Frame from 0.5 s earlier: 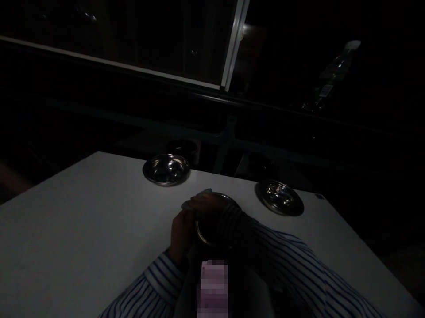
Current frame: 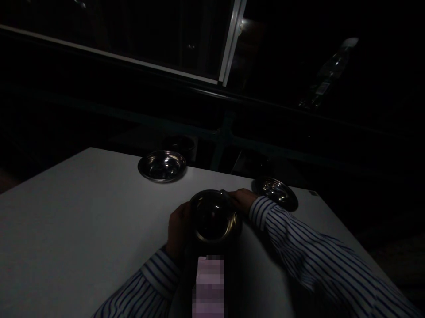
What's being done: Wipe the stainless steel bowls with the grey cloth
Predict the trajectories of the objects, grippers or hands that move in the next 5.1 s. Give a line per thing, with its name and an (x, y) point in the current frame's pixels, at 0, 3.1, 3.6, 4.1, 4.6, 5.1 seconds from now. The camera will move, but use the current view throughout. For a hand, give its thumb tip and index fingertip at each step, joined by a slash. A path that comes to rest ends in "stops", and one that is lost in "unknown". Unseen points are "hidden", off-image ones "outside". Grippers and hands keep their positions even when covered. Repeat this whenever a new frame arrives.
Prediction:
grey cloth: (228, 194) hidden (213, 184) (260, 226) (284, 267) (279, 269)
stainless steel bowl: (214, 217) (215, 208) (209, 208) (213, 208) stops
left hand: (192, 204)/(197, 205) (215, 196)/(216, 195) (211, 214)/(212, 204) unknown

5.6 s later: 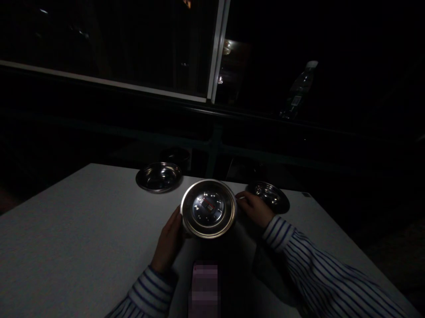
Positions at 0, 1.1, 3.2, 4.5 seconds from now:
stainless steel bowl: (209, 209) (212, 198) (238, 189) (238, 193)
stainless steel bowl: (268, 197) (268, 197) (272, 194) (278, 188)
left hand: (182, 214)/(185, 203) (195, 222)/(184, 203) (227, 175)/(227, 176) (259, 172)/(256, 172)
right hand: (238, 200)/(233, 200) (235, 208)/(232, 211) (286, 188)/(280, 188) (293, 186)/(292, 192)

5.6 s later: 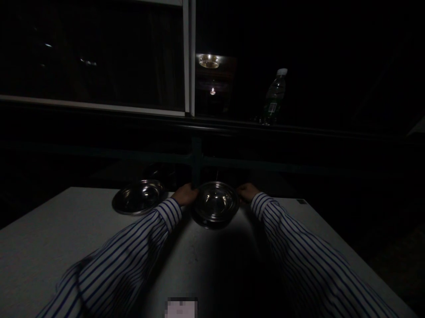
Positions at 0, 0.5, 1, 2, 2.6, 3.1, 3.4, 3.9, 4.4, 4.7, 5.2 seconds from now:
stainless steel bowl: (216, 201) (213, 208) (215, 208) (214, 208) (212, 207) (213, 207) (212, 207) (213, 207) (213, 207) (223, 205) (252, 204)
left hand: (199, 191)/(199, 193) (199, 196)/(195, 198) (199, 196)/(195, 197) (195, 199)/(196, 206) (195, 206)/(197, 203) (195, 206)/(196, 201) (194, 209)/(194, 200) (194, 210)/(193, 201) (195, 207)/(198, 202) (205, 206)/(207, 201) (237, 204)/(237, 198)
right hand: (232, 191)/(233, 195) (227, 199)/(228, 203) (229, 204)/(231, 209) (229, 203)/(230, 207) (233, 209)/(229, 209) (232, 209)/(229, 207) (233, 208)/(229, 208) (234, 207)/(228, 205) (233, 207)/(227, 206) (244, 205)/(238, 201) (268, 200)/(266, 203)

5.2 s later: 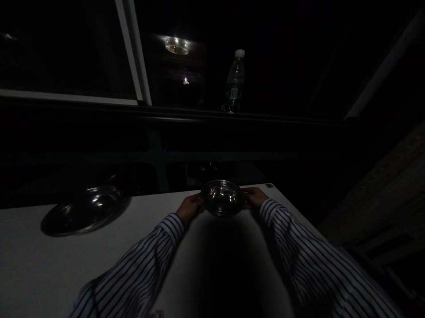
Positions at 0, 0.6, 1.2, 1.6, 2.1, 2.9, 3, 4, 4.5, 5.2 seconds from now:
left hand: (206, 200)/(207, 194) (214, 197)/(211, 194) (212, 254)/(210, 243) (164, 269)/(168, 261) outside outside outside (29, 232)/(43, 225) (32, 230)/(52, 223) (31, 230)/(50, 223)
right hand: (238, 191)/(237, 194) (247, 190)/(247, 189) (237, 278)/(229, 252) (231, 256)/(224, 245) unknown

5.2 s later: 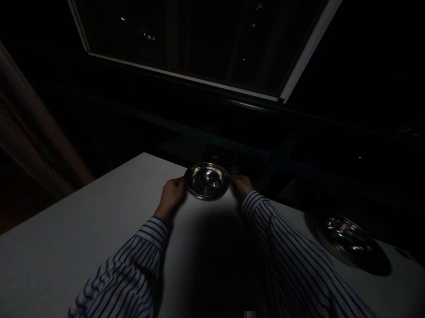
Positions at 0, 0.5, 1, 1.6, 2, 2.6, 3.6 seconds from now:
grey cloth: outside outside outside outside outside outside (384, 317)
stainless steel bowl: (207, 180) (205, 179) (210, 177) (245, 190) (278, 217) (283, 243) (283, 246)
left hand: (185, 180)/(189, 179) (184, 174)/(184, 172) (189, 173)/(188, 172) (215, 187)/(214, 185) (252, 212)/(245, 210) (263, 229)/(258, 231) (262, 241)/(256, 228)
right hand: (227, 176)/(226, 177) (226, 173)/(225, 175) (235, 183)/(235, 178) (277, 203)/(274, 200) (319, 232)/(309, 223) (316, 256)/(307, 253) (400, 304)/(381, 288)

